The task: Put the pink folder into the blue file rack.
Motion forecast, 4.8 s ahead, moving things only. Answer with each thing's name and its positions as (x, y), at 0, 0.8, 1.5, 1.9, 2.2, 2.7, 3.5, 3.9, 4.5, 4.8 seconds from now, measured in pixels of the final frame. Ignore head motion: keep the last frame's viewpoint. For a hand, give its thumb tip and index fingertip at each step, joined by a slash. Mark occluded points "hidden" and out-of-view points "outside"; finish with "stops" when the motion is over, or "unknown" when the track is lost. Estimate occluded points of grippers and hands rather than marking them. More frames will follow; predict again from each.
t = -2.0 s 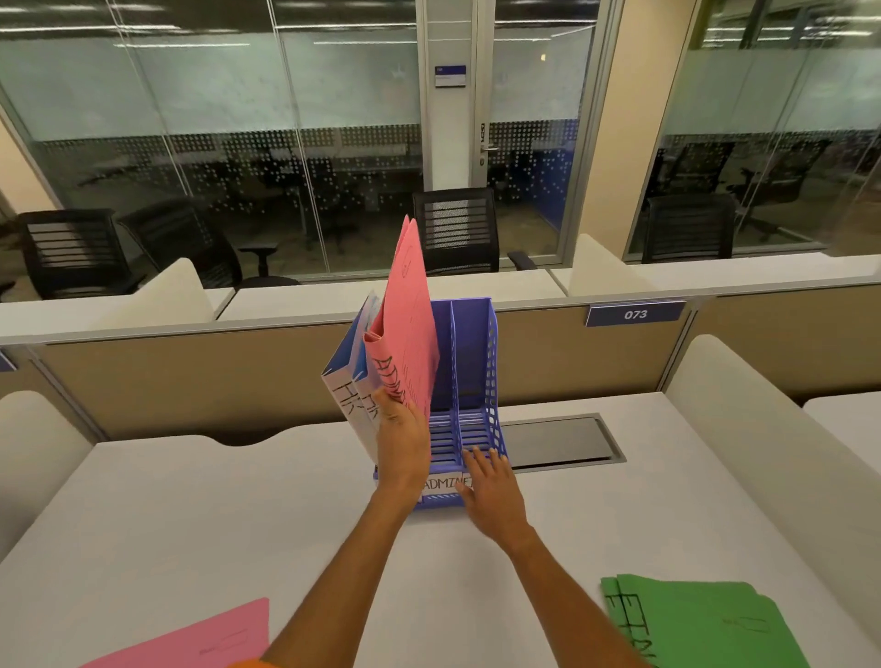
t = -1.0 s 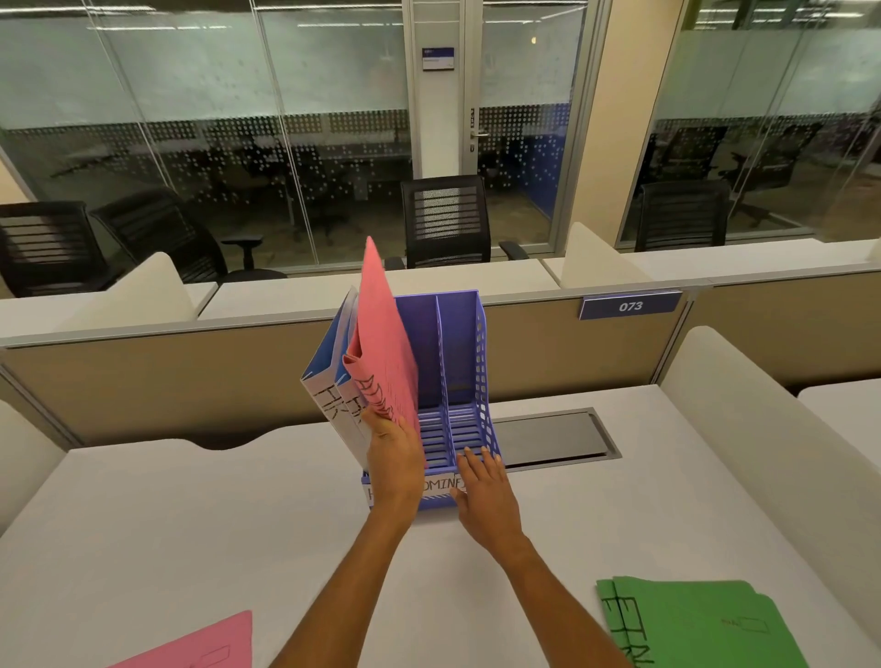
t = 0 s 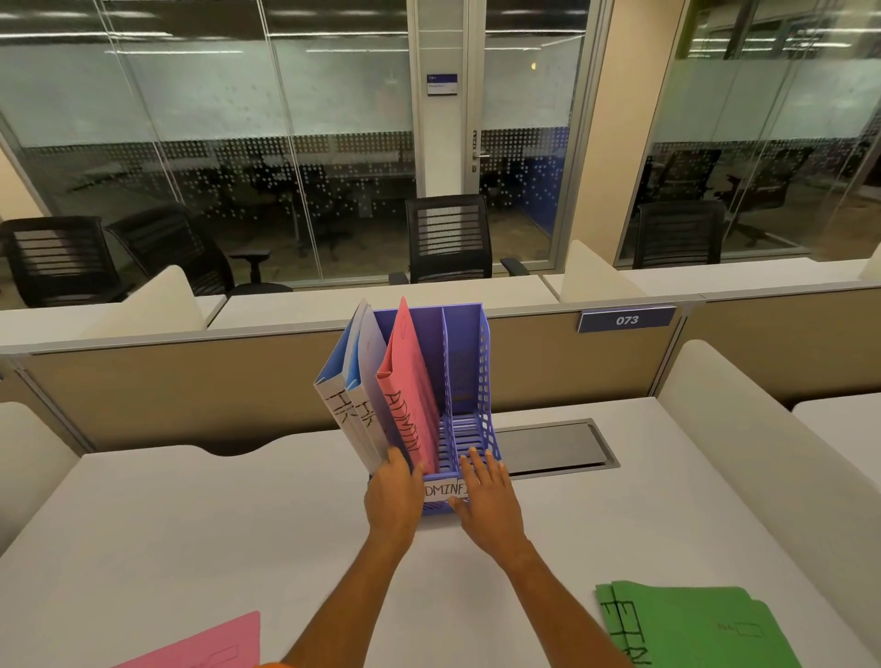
pink ADMIN folder: (213, 647) (213, 647) (213, 647) (213, 647) outside outside (412, 588) (468, 556) (411, 410) (381, 343)
left hand: (423, 463)/(403, 461) (396, 561)/(373, 526) outside outside outside outside outside/(299, 621) (396, 646)/(389, 591) (395, 493)/(364, 479) (393, 416)/(360, 403)
right hand: (446, 503)/(463, 461) (423, 562)/(451, 529) outside/(251, 662) outside outside outside (462, 559)/(447, 581) (541, 529)/(517, 546) (501, 485)/(508, 492) (474, 475)/(487, 461)

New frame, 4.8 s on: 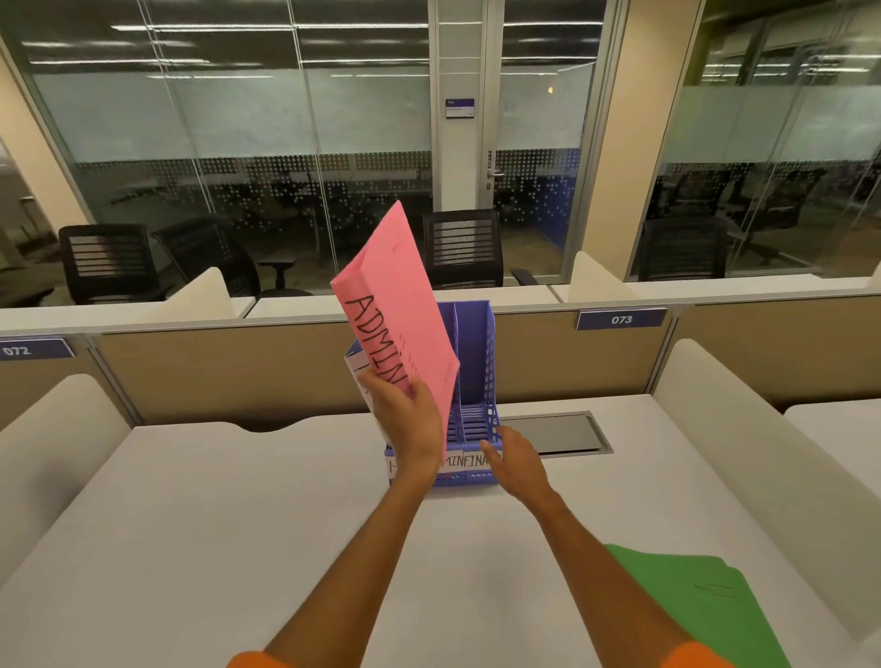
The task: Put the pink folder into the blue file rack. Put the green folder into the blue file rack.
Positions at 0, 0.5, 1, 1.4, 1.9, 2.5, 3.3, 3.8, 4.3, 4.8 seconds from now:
pink ADMIN folder: (399, 331) (414, 300) (430, 316) (429, 316) (427, 327) (437, 340) (440, 374) stops
left hand: (411, 374)/(385, 362) (416, 351)/(405, 350) (432, 363)/(420, 362) (434, 364)/(418, 360) (440, 357)/(422, 348) (451, 380)/(431, 374) (456, 453)/(433, 433) (465, 486)/(440, 450) (560, 539)/(535, 500) (637, 660)/(632, 642)
right hand: (477, 442)/(489, 433) (465, 448)/(479, 427) (467, 457)/(478, 433) (466, 461)/(478, 436) (466, 467)/(478, 435) (465, 472)/(478, 438) (462, 450)/(481, 418) (479, 479)/(498, 445) (601, 543)/(623, 513) outside/(717, 652)

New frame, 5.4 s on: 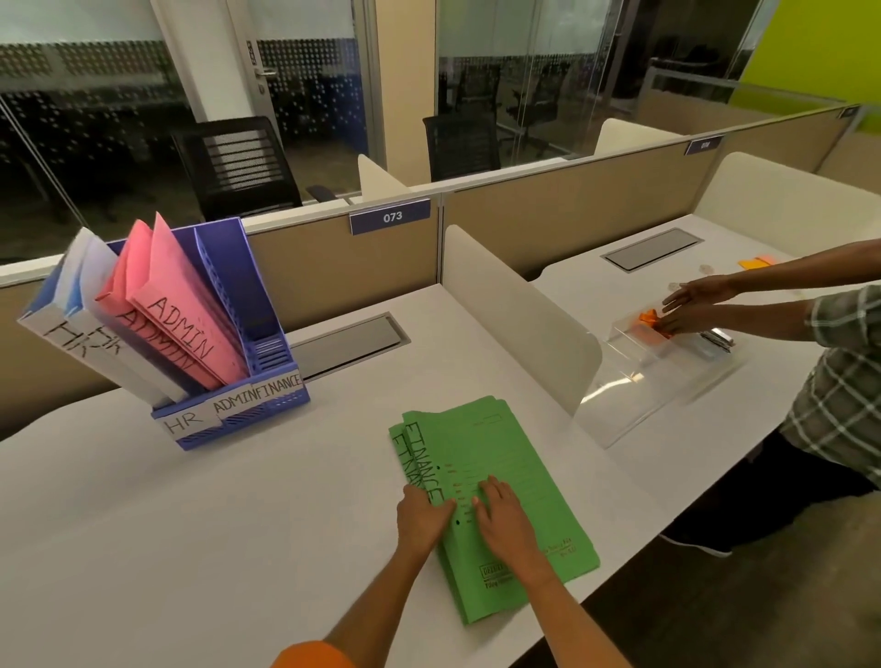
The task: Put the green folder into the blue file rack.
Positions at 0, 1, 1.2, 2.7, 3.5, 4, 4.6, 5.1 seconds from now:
green FINANCE folder: (496, 496) (386, 401) (354, 411) (177, 242) (210, 278) (216, 288) (222, 298) (222, 298)
left hand: (455, 504)/(432, 496) (312, 415)/(292, 409) (271, 408)/(249, 404) (180, 277)/(152, 270) (217, 308)/(200, 304) (240, 326)/(211, 324) (297, 391)/(271, 379) (397, 462)/(382, 450)
right hand: (474, 496)/(484, 478) (432, 378)/(424, 405) (404, 373)/(396, 396) (277, 400)/(280, 364) (277, 404)/(280, 362) (273, 405)/(278, 363) (329, 398)/(341, 361) (458, 442)/(474, 416)

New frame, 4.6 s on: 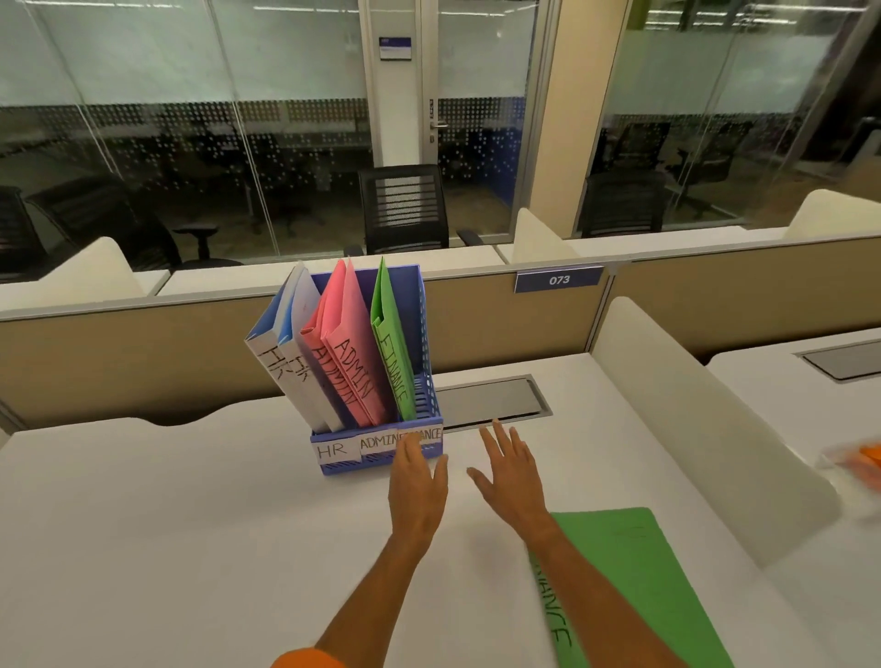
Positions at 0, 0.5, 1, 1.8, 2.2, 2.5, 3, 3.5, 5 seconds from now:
green FINANCE folder: (630, 590) (630, 590) (617, 642) (529, 421) (440, 341) (390, 287) (388, 293) (392, 309) (406, 342)
left hand: (446, 457)/(423, 435) (537, 568)/(519, 545) (584, 627)/(573, 606) (529, 462)/(508, 438) (453, 419)/(430, 396) (411, 361)/(384, 331) (409, 303)/(384, 284) (402, 306)/(381, 293) (401, 314)/(391, 302)
right hand: (472, 468)/(489, 429) (608, 562)/(631, 533) (643, 595)/(663, 580) (539, 530)/(556, 483) (439, 479)/(448, 456) (397, 430)/(408, 423) (404, 378)/(415, 357) (401, 382)/(403, 364) (406, 407)/(408, 387)

